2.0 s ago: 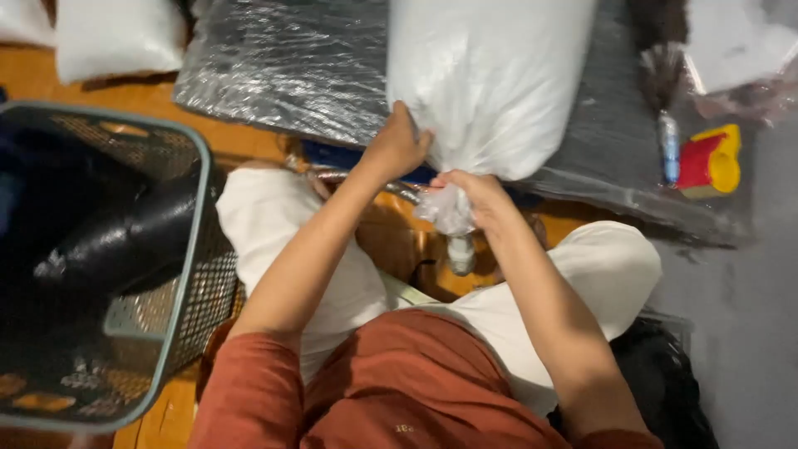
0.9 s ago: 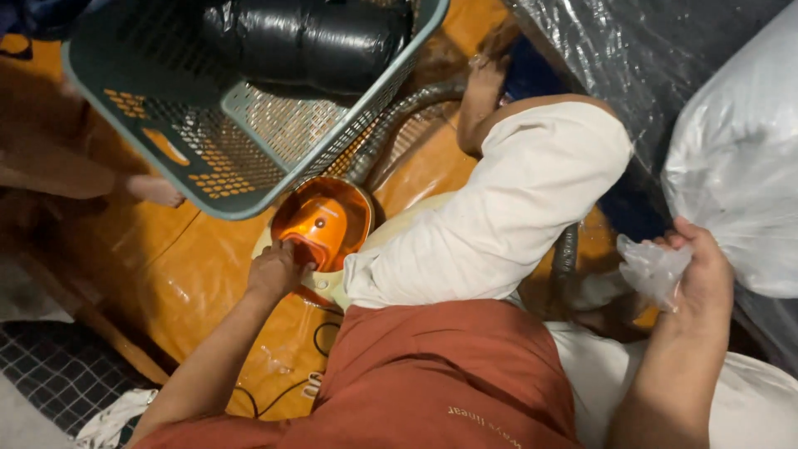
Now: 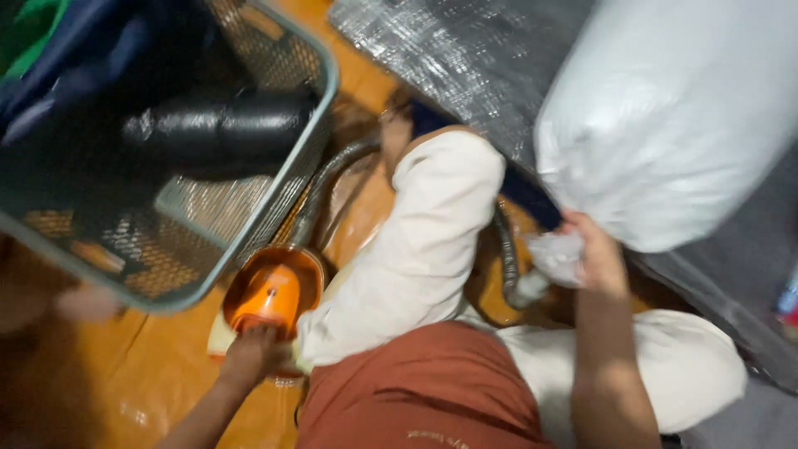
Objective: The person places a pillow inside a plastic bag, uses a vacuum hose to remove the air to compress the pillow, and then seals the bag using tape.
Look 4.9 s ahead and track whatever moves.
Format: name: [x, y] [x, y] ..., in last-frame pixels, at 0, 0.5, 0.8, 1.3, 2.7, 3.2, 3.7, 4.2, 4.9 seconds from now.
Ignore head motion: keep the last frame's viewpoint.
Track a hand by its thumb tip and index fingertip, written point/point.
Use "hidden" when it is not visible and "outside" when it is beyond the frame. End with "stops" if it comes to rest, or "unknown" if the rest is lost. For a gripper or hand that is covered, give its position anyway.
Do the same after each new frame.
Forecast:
white pillow in clear plastic bag: [673, 106] [711, 91] [713, 91] [705, 92] [693, 97] [690, 96] [689, 97] [687, 98] [683, 101]
grey ribbed vacuum hose with nozzle: [503, 227] [535, 195] [531, 173] hidden hidden hidden hidden hidden hidden
left hand: [280, 352]/[275, 343] [294, 257]/[277, 254] [578, 142]/[568, 101] [714, 144]/[714, 73] [705, 148]/[702, 84] [701, 149]/[699, 87] [697, 149]/[695, 89] [692, 150]/[692, 91] [689, 151]/[687, 93]
right hand: [574, 217]/[567, 219] [574, 220]/[572, 230] [570, 222]/[561, 230] [552, 229]/[540, 243] stops

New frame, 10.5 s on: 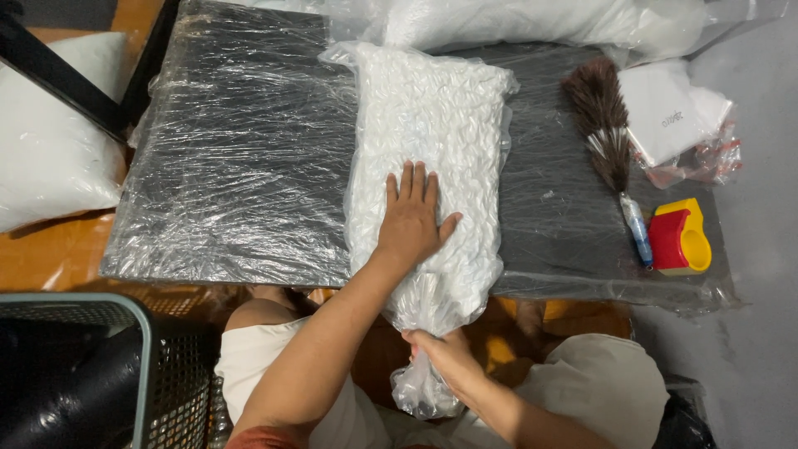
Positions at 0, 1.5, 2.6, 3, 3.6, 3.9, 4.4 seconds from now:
grey ribbed vacuum hose with nozzle: hidden hidden [374, 318] [379, 313] [376, 317] [373, 310] [295, 294]
left hand: [458, 214]/[430, 174] [457, 213]/[428, 175] [405, 230]/[367, 230] [403, 243]/[373, 236] [404, 250]/[373, 246] [417, 237]/[360, 223] [434, 222]/[403, 187]
right hand: [411, 336]/[411, 343] [411, 332]/[410, 338] [421, 322]/[431, 328] [421, 329]/[428, 329] [421, 333]/[431, 333] [424, 333]/[434, 334] [415, 326]/[423, 333]

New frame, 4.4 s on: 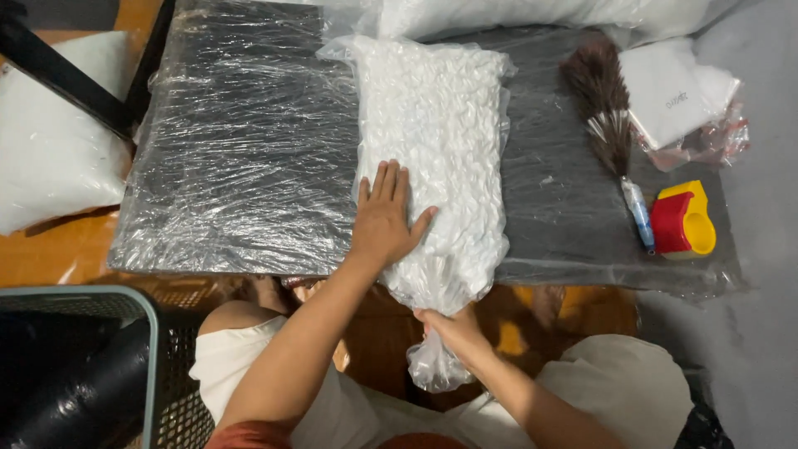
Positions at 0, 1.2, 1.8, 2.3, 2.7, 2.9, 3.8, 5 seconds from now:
right hand: [418, 312]/[427, 319] [419, 311]/[426, 318] [424, 312]/[424, 302] [424, 313]/[423, 304] [423, 312]/[422, 304] [423, 313]/[421, 306] stops

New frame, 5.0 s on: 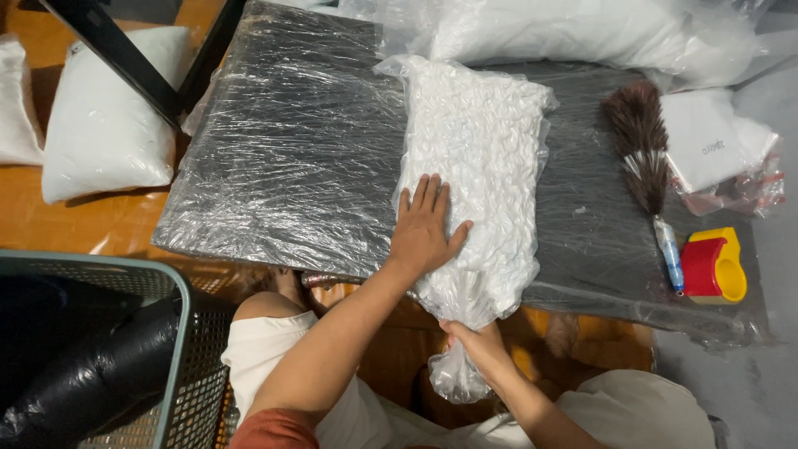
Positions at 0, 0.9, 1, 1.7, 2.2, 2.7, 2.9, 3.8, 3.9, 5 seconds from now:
white pillow in clear plastic bag: [471, 187] [472, 188] [472, 188] [471, 201] [467, 222] [475, 232] [475, 224] [474, 228] [476, 228] [468, 226]
left hand: [467, 222]/[442, 186] [466, 222]/[442, 186] [467, 222]/[442, 186] [472, 230]/[440, 196] [469, 196]/[437, 185] [484, 143]/[450, 107] [485, 135]/[449, 106] [530, 112]/[485, 145] [530, 114]/[484, 144] [454, 113]/[427, 115]
right hand: [448, 325]/[446, 323] [448, 326]/[447, 323] [449, 326]/[447, 319] [450, 341]/[446, 345] [444, 371]/[441, 369] [445, 375]/[442, 357] [444, 374]/[442, 363] [442, 375]/[442, 362] [442, 375]/[442, 364] [447, 374]/[447, 348]

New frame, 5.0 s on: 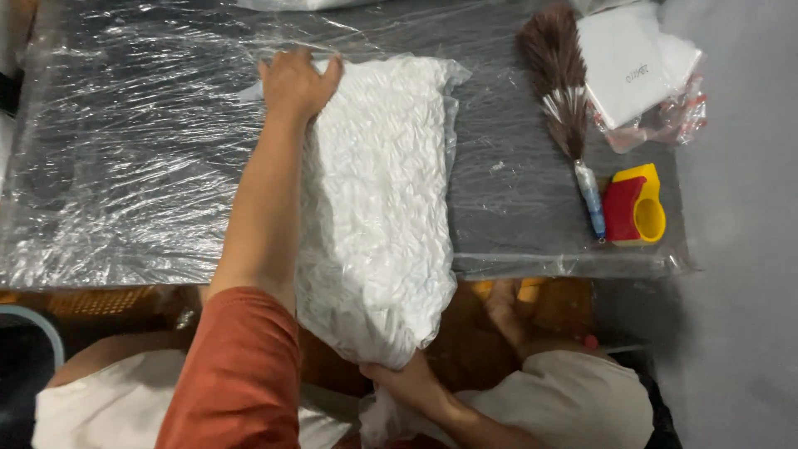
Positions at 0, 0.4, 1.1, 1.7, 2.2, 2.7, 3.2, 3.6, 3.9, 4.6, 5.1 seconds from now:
white pillow in clear plastic bag: [377, 202] [377, 195] [351, 210] [335, 176] [333, 185] [333, 186] [330, 173] [331, 173] [336, 161] [331, 183] [332, 186]
grey ribbed vacuum hose with nozzle: hidden hidden [318, 340] [323, 333] [283, 351] [281, 352] [270, 367] [269, 370] [272, 350] [276, 361] [273, 357]
left hand: [337, 60]/[307, 64] [337, 86]/[280, 74] [322, 267]/[292, 230] [321, 250]/[299, 250] [323, 371]/[361, 336] [411, 378]/[394, 362] [394, 400]/[373, 380] [391, 411]/[370, 388] [379, 372]/[364, 361] [389, 383]/[363, 366] [388, 388]/[367, 378]
right hand: [372, 371]/[374, 339] [377, 360]/[375, 342] [372, 355]/[383, 365] [355, 320]/[368, 315] [344, 322]/[355, 323] [354, 298]/[362, 311] [351, 273]/[356, 281] [353, 265]/[357, 272] [345, 264]/[350, 273] [339, 277]/[346, 286] [341, 282]/[343, 292]

